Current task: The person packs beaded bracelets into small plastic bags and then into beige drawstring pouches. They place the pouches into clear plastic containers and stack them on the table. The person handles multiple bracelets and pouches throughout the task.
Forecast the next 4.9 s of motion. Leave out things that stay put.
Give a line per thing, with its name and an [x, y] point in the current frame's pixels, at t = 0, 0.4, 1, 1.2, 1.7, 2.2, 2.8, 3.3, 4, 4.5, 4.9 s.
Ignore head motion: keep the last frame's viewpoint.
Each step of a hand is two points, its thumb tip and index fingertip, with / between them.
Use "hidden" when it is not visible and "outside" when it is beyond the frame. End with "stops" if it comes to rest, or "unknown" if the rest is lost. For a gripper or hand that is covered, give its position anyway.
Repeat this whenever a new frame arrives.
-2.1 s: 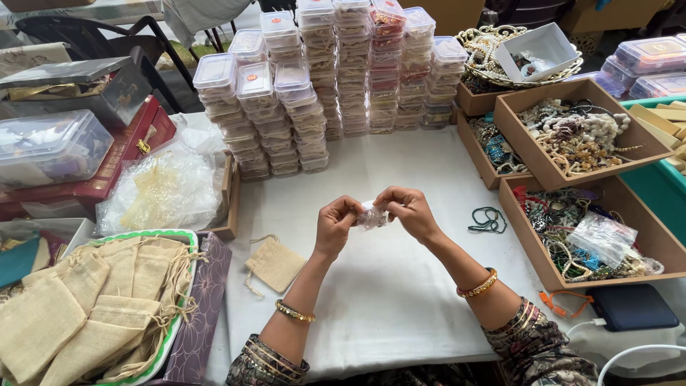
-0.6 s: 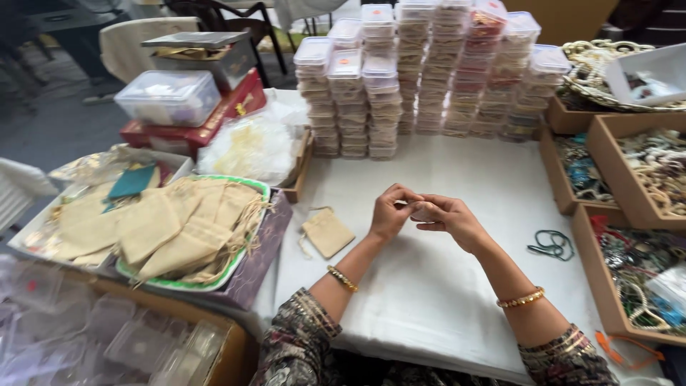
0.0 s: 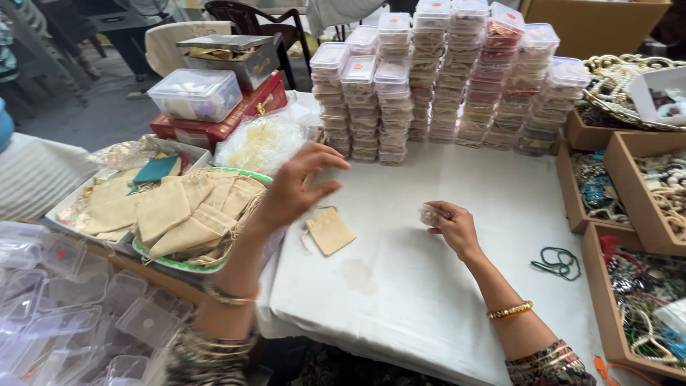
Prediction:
small plastic bag with bracelet: [430, 216] [432, 219] [435, 218] [432, 218] [429, 219] [427, 220] [433, 207] [420, 228] [422, 219] [416, 220] hidden
small beige drawstring pouch: [330, 231] [330, 231] [330, 231] [330, 231] [330, 231] [329, 235] [410, 250] [396, 246] [401, 230] [409, 225] [410, 226]
large beige drawstring pouch: [193, 233] [193, 233] [193, 233] [193, 233] [186, 251] [195, 247] stops
large beige drawstring pouch: [163, 209] [163, 209] [166, 207] [164, 209] [182, 215] [183, 206] stops
left hand: [344, 186]/[346, 168] [161, 218]/[163, 173] [162, 221]/[175, 206] [163, 218]/[170, 198] [201, 208]/[197, 177] [313, 222]/[314, 214] [412, 228]/[414, 229] [402, 225]/[402, 224] [416, 242]/[411, 188] [413, 236]/[413, 207] [414, 240]/[416, 201]
right hand: [432, 210]/[425, 204] [435, 213]/[428, 208] [440, 214]/[434, 208] [438, 215]/[430, 209] [432, 217]/[425, 211] [430, 217]/[423, 211] [437, 206]/[431, 198] [420, 229]/[418, 225] [413, 222]/[424, 210] [412, 220]/[418, 219] [412, 221]/[412, 210]

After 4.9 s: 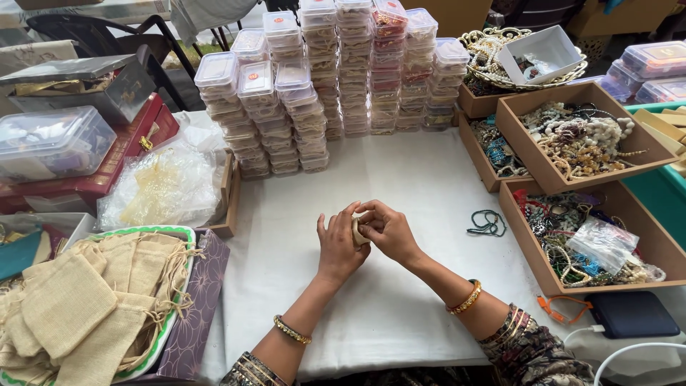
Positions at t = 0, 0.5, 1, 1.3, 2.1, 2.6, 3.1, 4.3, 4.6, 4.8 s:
small beige drawstring pouch: [359, 229] [355, 229] [363, 229] [363, 221] [360, 241] [366, 213] [362, 221] stops
left hand: [366, 242]/[358, 203] [372, 245]/[343, 189] [357, 224]/[355, 219] [352, 221]/[351, 218] [356, 243]/[344, 222] [349, 223]/[353, 219] [350, 214]/[356, 211] [355, 221]/[349, 199] [360, 227]/[356, 205] [355, 230]/[355, 203]
right hand: [361, 225]/[358, 214] [361, 225]/[361, 221] [367, 220]/[365, 215] [369, 217]/[369, 211] [368, 243]/[365, 219] [368, 221]/[370, 207] [370, 219]/[371, 219] [365, 221]/[363, 210] [365, 221]/[362, 210] [367, 222]/[359, 199]

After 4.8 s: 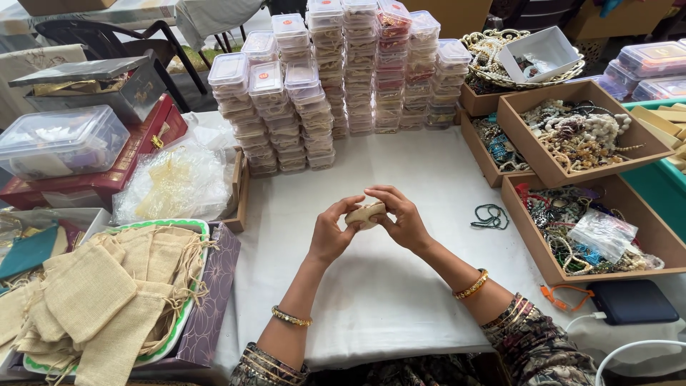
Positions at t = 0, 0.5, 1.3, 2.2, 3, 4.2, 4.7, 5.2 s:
small beige drawstring pouch: [366, 214] [363, 217] [359, 206] [372, 203] [418, 189] [384, 206] [369, 221] [368, 229]
clear plastic container with red sticker: hidden hidden outside outside [375, 217] [360, 217] [358, 216] [365, 221]
left hand: [362, 223]/[362, 196] [360, 219]/[357, 211] outside outside [370, 236]/[365, 202] [369, 231]/[356, 185] [346, 204]/[353, 201] [352, 209]/[354, 197]
right hand: [373, 215]/[365, 192] [369, 217]/[363, 202] [360, 210]/[361, 191] [374, 208]/[378, 196] [418, 194]/[420, 187] [389, 205]/[385, 197] [372, 223]/[370, 215] [371, 224]/[370, 209]

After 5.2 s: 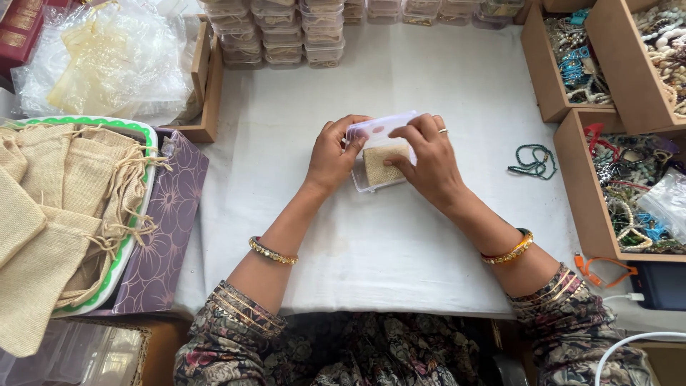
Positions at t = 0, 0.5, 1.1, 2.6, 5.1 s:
clear plastic container with red sticker: [382, 157] [383, 160] [380, 163] outside hidden
left hand: [367, 137]/[371, 122] [364, 153]/[374, 133] [374, 203]/[385, 165] outside unknown
right hand: [388, 160]/[390, 141] [409, 146]/[411, 141] [407, 192]/[396, 168] [409, 178]/[405, 138] [408, 160]/[409, 142]

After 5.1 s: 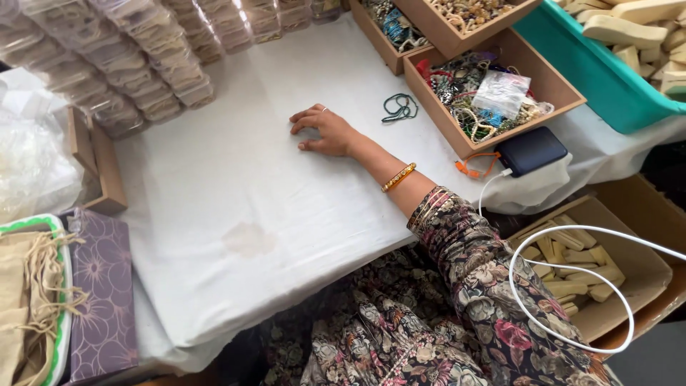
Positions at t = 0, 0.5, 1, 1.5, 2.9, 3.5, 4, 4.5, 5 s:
cream beaded bracelet: hidden hidden [546, 98] outside [308, 158] [303, 135] [309, 144] [302, 137] [298, 128]
pale pink bead strand: hidden hidden hidden [552, 46] [513, 62] [513, 62] [513, 62] [513, 62] hidden
right hand: [300, 150]/[293, 135] [388, 130]/[377, 116] [546, 104]/[553, 88] outside [504, 32]/[512, 16] [310, 112]/[288, 126] [309, 112]/[288, 120] [309, 113]/[287, 116] [303, 122]/[289, 117]

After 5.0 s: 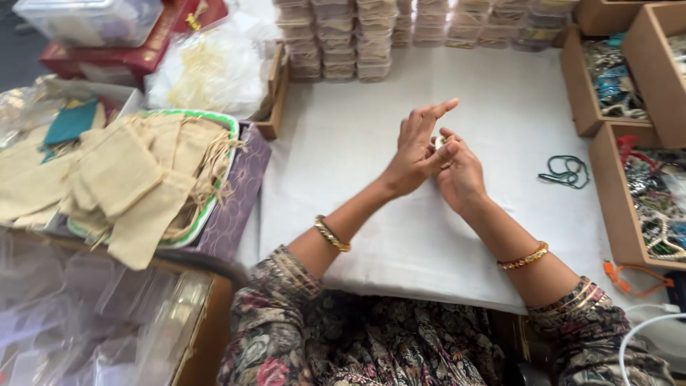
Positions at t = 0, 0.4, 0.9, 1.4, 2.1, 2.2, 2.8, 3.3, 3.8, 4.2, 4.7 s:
cream beaded bracelet: [439, 145] [436, 157] [435, 152] [431, 156] [432, 158] [434, 158] [432, 162] [434, 163] [437, 163] [437, 160] [477, 142]
sheer gold organza pouch: [206, 66] [198, 75] [190, 83] [208, 69] [201, 70] [200, 70] [194, 70] [160, 144] hidden hidden hidden
small empty clear plastic bag: hidden hidden hidden hidden hidden hidden hidden hidden [206, 56] outside [419, 175]
left hand: [456, 151]/[454, 107] [277, 82]/[277, 38] [232, 100]/[240, 76] [179, 41]/[181, 33] [238, 33]/[246, 25] [261, 54]/[259, 39] [240, 89]/[259, 77] [218, 40]/[221, 33] [200, 60]/[210, 48] outside [414, 184]/[435, 169]
right hand: [448, 142]/[436, 130] [435, 140]/[431, 138] [425, 149]/[422, 144] [416, 156]/[414, 149] [417, 160]/[414, 152] [417, 161]/[415, 153] [418, 164]/[416, 156] [418, 165]/[416, 157] [421, 165]/[418, 157] [421, 162]/[418, 155] [463, 137]/[465, 128]

